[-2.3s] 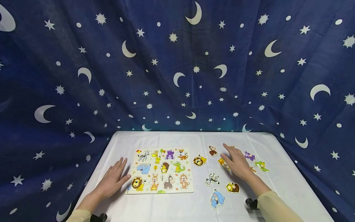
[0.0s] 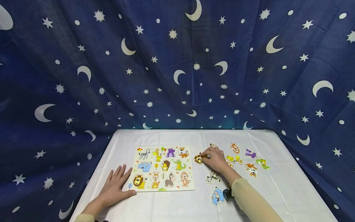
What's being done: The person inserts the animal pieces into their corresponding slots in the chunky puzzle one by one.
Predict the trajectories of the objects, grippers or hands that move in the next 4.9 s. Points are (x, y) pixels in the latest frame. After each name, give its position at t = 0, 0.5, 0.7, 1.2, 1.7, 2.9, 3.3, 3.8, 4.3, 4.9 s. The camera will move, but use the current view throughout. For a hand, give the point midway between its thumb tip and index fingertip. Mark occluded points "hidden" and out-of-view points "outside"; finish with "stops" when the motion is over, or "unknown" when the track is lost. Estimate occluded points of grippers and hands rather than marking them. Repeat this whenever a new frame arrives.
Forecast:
lion puzzle piece: (199, 159) (199, 159) (199, 159) (200, 158) (200, 158) (189, 157) (177, 159) (162, 167) (148, 175) (139, 181)
right hand: (201, 159) (201, 159) (201, 159) (203, 159) (202, 159) (190, 157) (178, 160) (162, 168) (148, 175) (141, 182)

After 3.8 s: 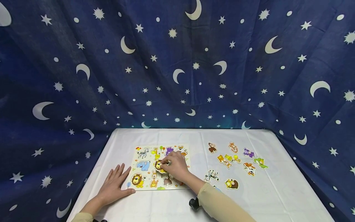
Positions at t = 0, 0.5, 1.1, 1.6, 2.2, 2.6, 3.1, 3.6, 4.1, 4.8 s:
lion puzzle piece: (160, 166) (146, 173) (137, 180) stops
right hand: (161, 167) (147, 174) (140, 181) (137, 180) (137, 181) (137, 180) (142, 173) (146, 171) (160, 166) (187, 155)

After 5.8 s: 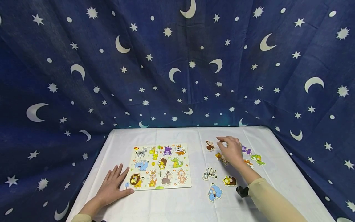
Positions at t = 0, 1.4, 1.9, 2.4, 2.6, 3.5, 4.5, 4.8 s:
right hand: (219, 141) (215, 142) (213, 143) stops

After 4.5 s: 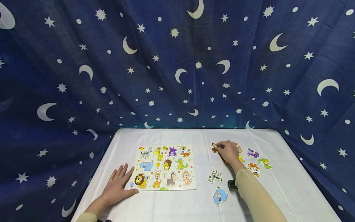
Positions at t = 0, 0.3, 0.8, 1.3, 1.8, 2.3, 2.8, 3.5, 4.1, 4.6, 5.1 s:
brown gorilla puzzle piece: (215, 148) (215, 148) (214, 147) (204, 147) (194, 152) (186, 160) (181, 167) (175, 175) (172, 180) stops
right hand: (218, 148) (218, 147) (216, 146) (207, 145) (196, 151) (189, 159) (183, 166) (176, 174) (173, 179) stops

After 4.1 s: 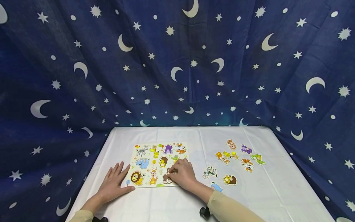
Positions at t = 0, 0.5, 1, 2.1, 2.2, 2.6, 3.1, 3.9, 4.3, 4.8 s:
right hand: (169, 176) (169, 177) (169, 177) (169, 178) (169, 178) (169, 177) (170, 173) (189, 158) (203, 150) (217, 145)

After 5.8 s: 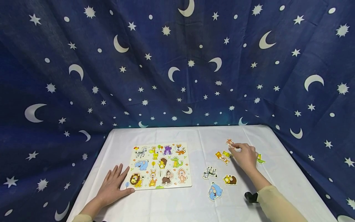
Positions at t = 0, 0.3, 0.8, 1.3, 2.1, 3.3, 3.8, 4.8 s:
yellow giraffe puzzle piece: (227, 154) (227, 154) (229, 155) (229, 155) (228, 153) (214, 147) (202, 146) (173, 151)
right hand: (233, 147) (233, 152) (233, 157) (234, 157) (235, 156) (218, 147) (205, 145) (176, 150)

